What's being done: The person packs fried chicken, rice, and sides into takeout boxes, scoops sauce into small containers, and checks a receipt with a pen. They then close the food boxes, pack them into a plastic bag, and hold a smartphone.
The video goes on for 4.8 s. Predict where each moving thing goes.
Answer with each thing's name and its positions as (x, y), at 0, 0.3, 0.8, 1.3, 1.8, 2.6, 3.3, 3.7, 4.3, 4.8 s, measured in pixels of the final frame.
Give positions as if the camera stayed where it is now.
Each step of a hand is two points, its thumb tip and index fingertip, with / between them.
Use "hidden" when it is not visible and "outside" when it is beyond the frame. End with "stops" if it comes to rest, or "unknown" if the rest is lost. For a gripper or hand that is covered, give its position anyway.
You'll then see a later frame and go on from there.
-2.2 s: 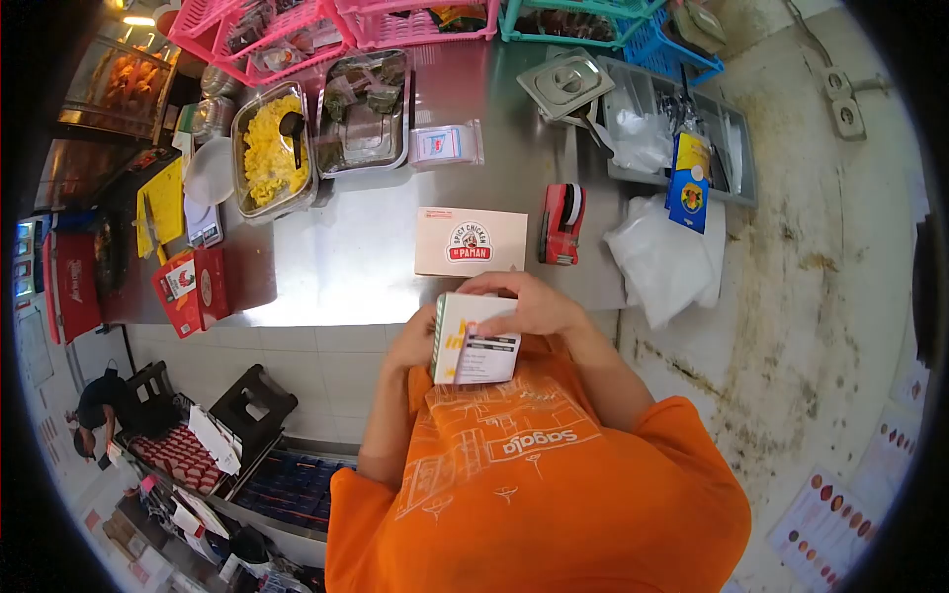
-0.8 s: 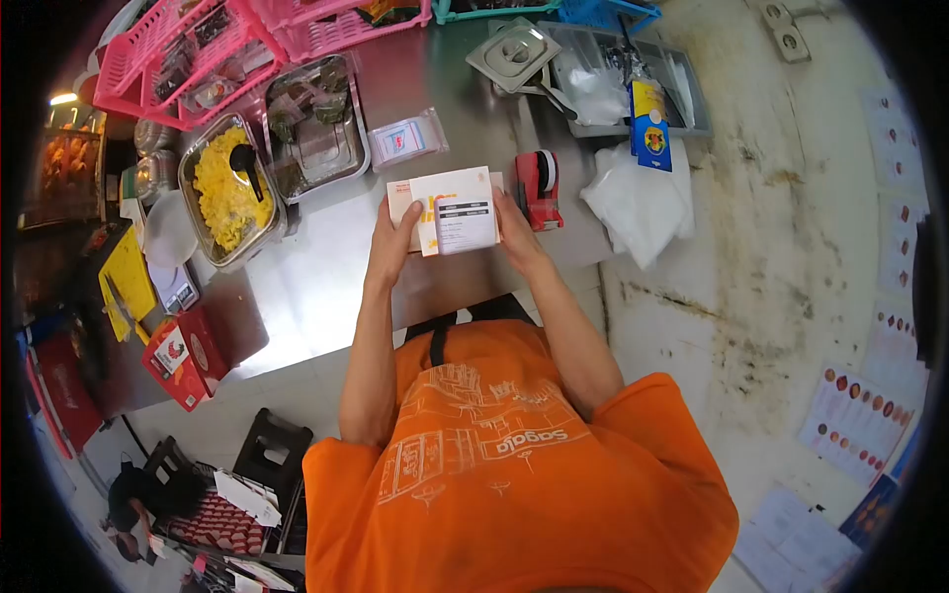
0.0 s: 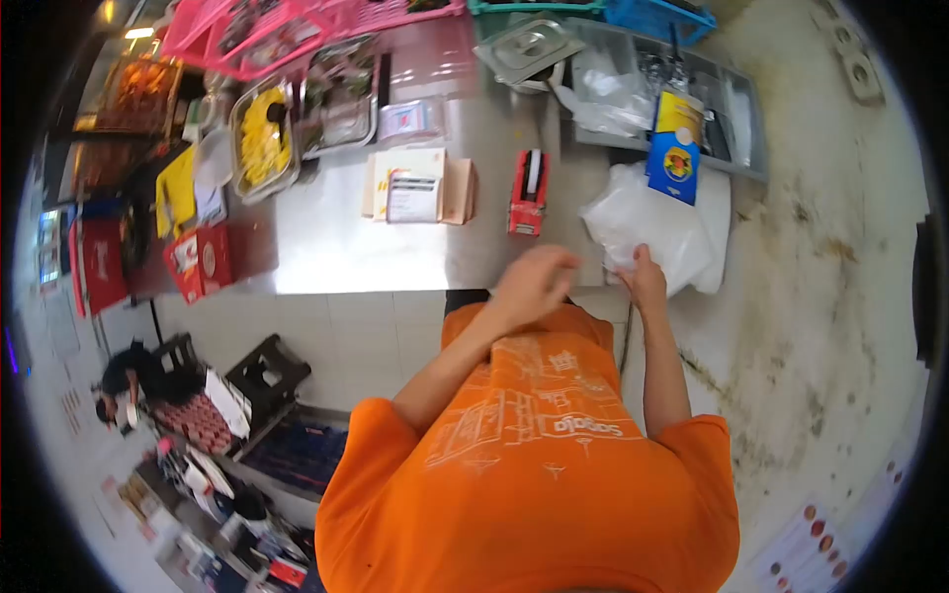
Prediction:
clear plastic bag: (645, 230) (642, 233) (642, 243) (647, 281) (641, 248) (646, 344) (590, 318) (572, 362) (347, 402) (327, 432)
left hand: (565, 275)/(573, 260) (617, 295)/(625, 279) (648, 276)/(658, 260) (644, 284)/(650, 259) (629, 289)/(634, 278) (642, 248)/(648, 241) (643, 243)/(649, 222) (548, 390)/(571, 355) (327, 449)/(340, 437) (337, 426)/(343, 428)
right hand: (620, 267)/(631, 255) (638, 257)/(640, 257) (676, 268)/(669, 279) (683, 299)/(686, 306) (649, 285)/(643, 293) (663, 395)/(666, 381) (624, 298)/(644, 282) (597, 308)/(593, 310) (378, 303)/(376, 298) (332, 431)/(344, 424)

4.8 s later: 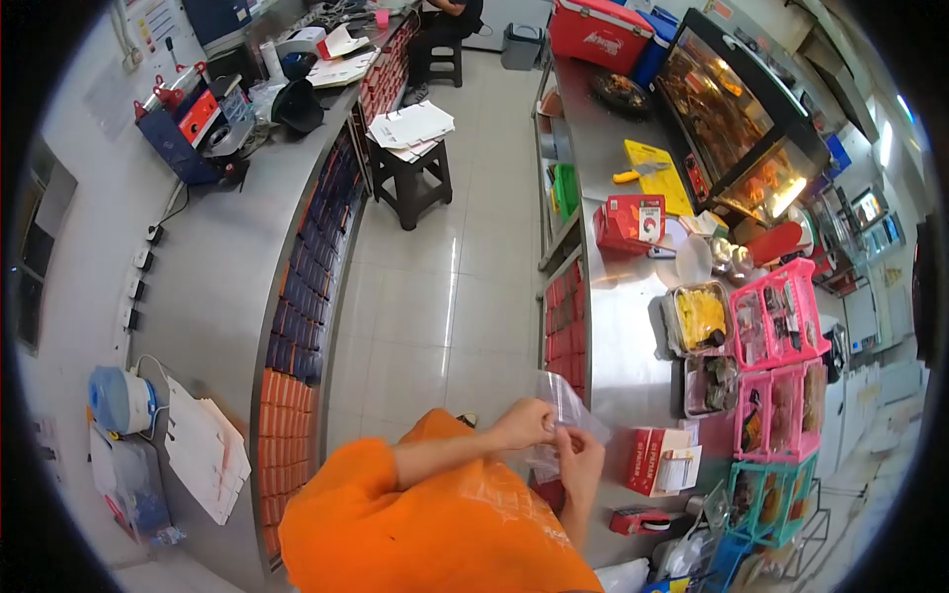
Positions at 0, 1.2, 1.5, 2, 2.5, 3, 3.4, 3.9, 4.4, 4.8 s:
small white food box with receipt: (678, 467) (678, 467) (678, 467) (678, 467) (678, 467) (678, 467) (678, 467) (678, 467) (682, 469) (693, 494)
red and cream fried chicken box: (651, 461) (651, 461) (651, 461) (651, 461) (651, 461) (651, 461) (651, 461) (651, 461) (655, 466) (666, 481)
clear plastic bag: (564, 423) (596, 456) (605, 464) (607, 556) (612, 545) (622, 533) (617, 544) (641, 550) (681, 528) (681, 528)
left hand: (562, 429)/(548, 427) (498, 411)/(507, 410) (514, 427)/(521, 424) (541, 478)/(545, 484) (628, 512)/(624, 516) (608, 542)/(611, 527) (587, 533)/(613, 510) (598, 545)/(621, 524) (686, 444)/(685, 415) (696, 483)/(698, 455)
right hand: (568, 431)/(567, 440) (601, 519)/(599, 523) (574, 560)/(585, 554) outside (599, 524)/(591, 522) (601, 533)/(593, 535) (685, 576)/(685, 578) (623, 555)/(627, 549) (687, 480)/(676, 487) (685, 501)/(692, 511)

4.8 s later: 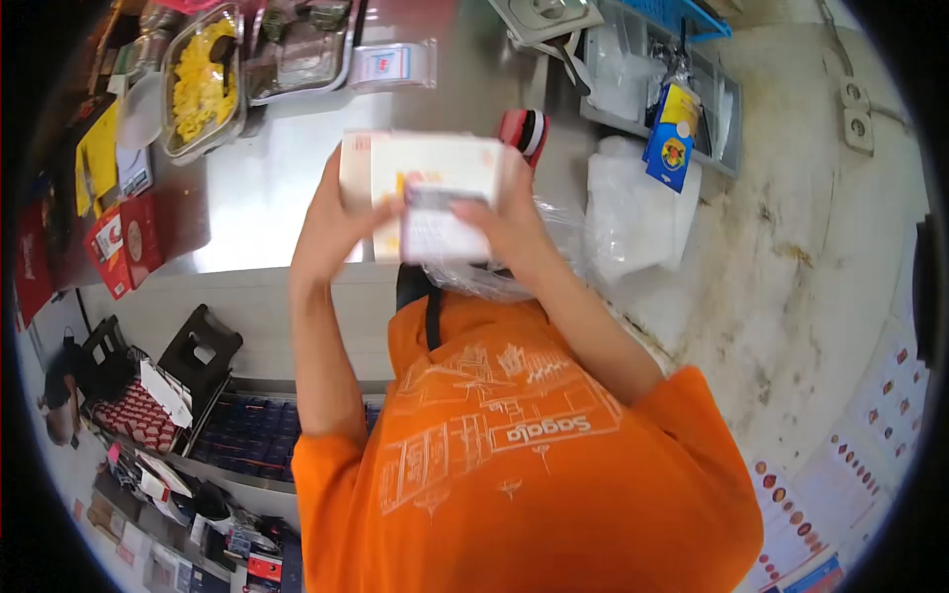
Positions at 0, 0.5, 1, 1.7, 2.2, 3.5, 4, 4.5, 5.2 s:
small white food box with receipt: (436, 197) (541, 263) (541, 263) (541, 263) (533, 264) (550, 228) (531, 253) (484, 340) (406, 516)
red and cream fried chicken box: (415, 200) (513, 250) (513, 250) (513, 250) (517, 258) (517, 226) (497, 261) (458, 352) (408, 519)
clear plastic bag: (504, 264) (515, 244) (508, 248) (507, 244) (529, 281) (542, 224) (507, 264) (465, 363) (405, 528)
left hand: (404, 201)/(363, 147) (450, 253)/(434, 235) (435, 255)/(441, 263) (452, 285)/(450, 286) (449, 314)/(442, 342) (571, 226)/(574, 191) (561, 257)/(559, 247) (471, 330)/(478, 322) (383, 515)/(379, 512)
right hand: (450, 208)/(500, 145) (576, 239)/(583, 218) (565, 225)/(561, 233) (564, 250)/(571, 234) (605, 247)/(607, 258) (605, 195)/(576, 171) (589, 45)/(592, 40) (653, 30)/(653, 31) (383, 521)/(387, 521)

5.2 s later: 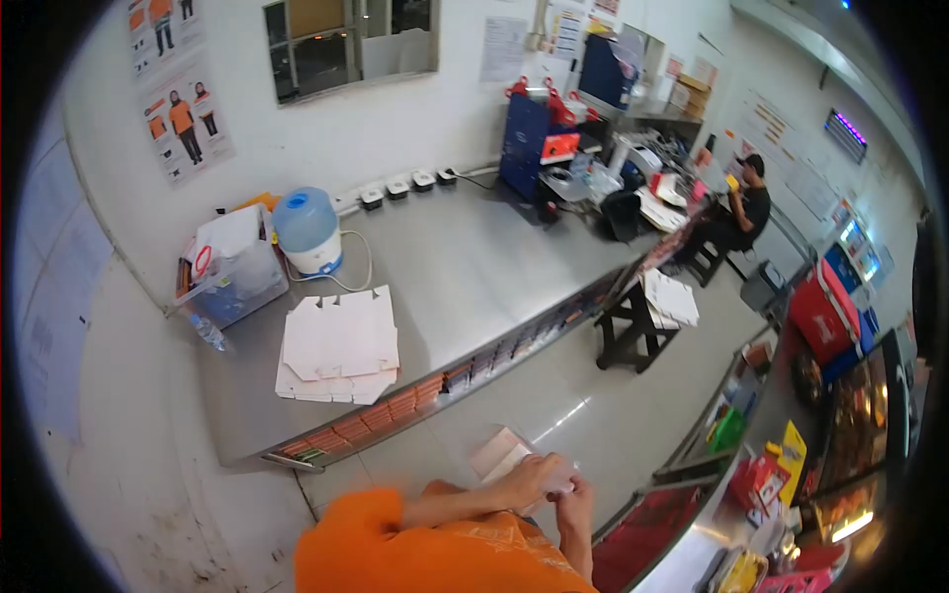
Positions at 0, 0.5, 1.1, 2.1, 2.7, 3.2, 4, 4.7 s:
small white food box with receipt: (519, 477) (481, 365) (476, 295) (465, 283) (467, 285) (462, 288) (422, 219) (422, 212)
red and cream fried chicken box: (504, 460) (456, 374) (469, 310) (467, 289) (467, 289) (475, 292) (430, 244) (424, 238)
clear plastic bag: (522, 470) (467, 365) (468, 300) (459, 286) (460, 285) (463, 287) (426, 230) (428, 220)
left hand: (560, 485)/(557, 474) (482, 344)/(478, 331) (467, 268)/(459, 261) (451, 248)/(451, 256) (455, 249)/(457, 255) (443, 257)/(446, 267) (458, 209)/(452, 213) (622, 281)/(622, 283)
right hand: (560, 480)/(553, 478) (513, 320)/(514, 322) (470, 265)/(463, 265) (462, 257)/(464, 262) (461, 253)/(462, 259) (468, 243)/(469, 242) (579, 437)/(583, 448) (656, 353)/(656, 357)

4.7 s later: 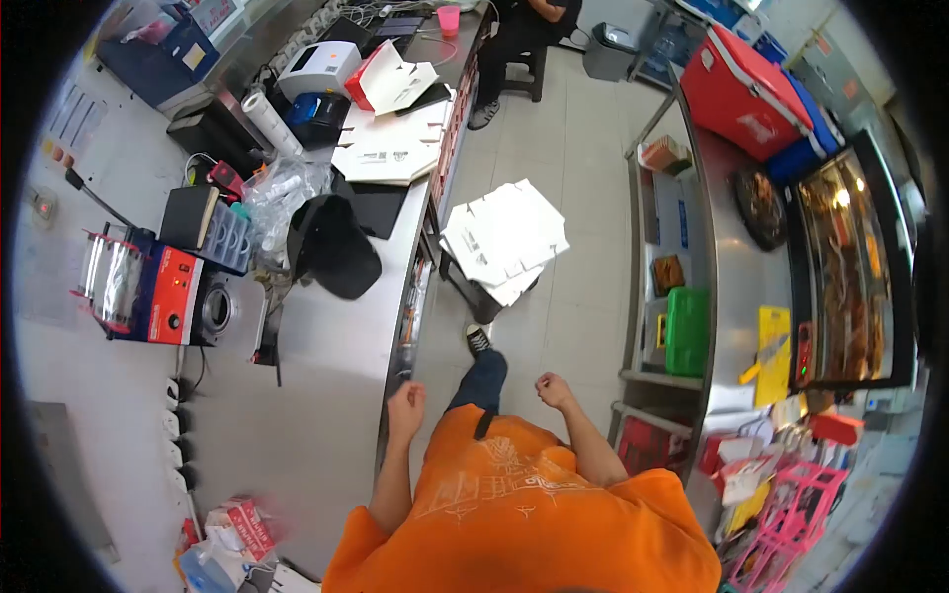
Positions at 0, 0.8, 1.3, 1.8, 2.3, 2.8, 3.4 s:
black smartphone: hidden (425, 99) (452, 126) (608, 153) (676, 95) (619, 49) outside
left hand: (417, 399)/(419, 396) (402, 224)/(398, 227) (401, 227)/(397, 230) (451, 232)/(452, 236) (558, 164)/(559, 159) (543, 180)/(540, 180) (459, 89)/(435, 81)
right hand: (536, 389)/(539, 389) (421, 113)/(419, 87) (439, 127)/(457, 134) (622, 139)/(600, 148) (691, 85)/(673, 84) (613, 36)/(607, 42) outside

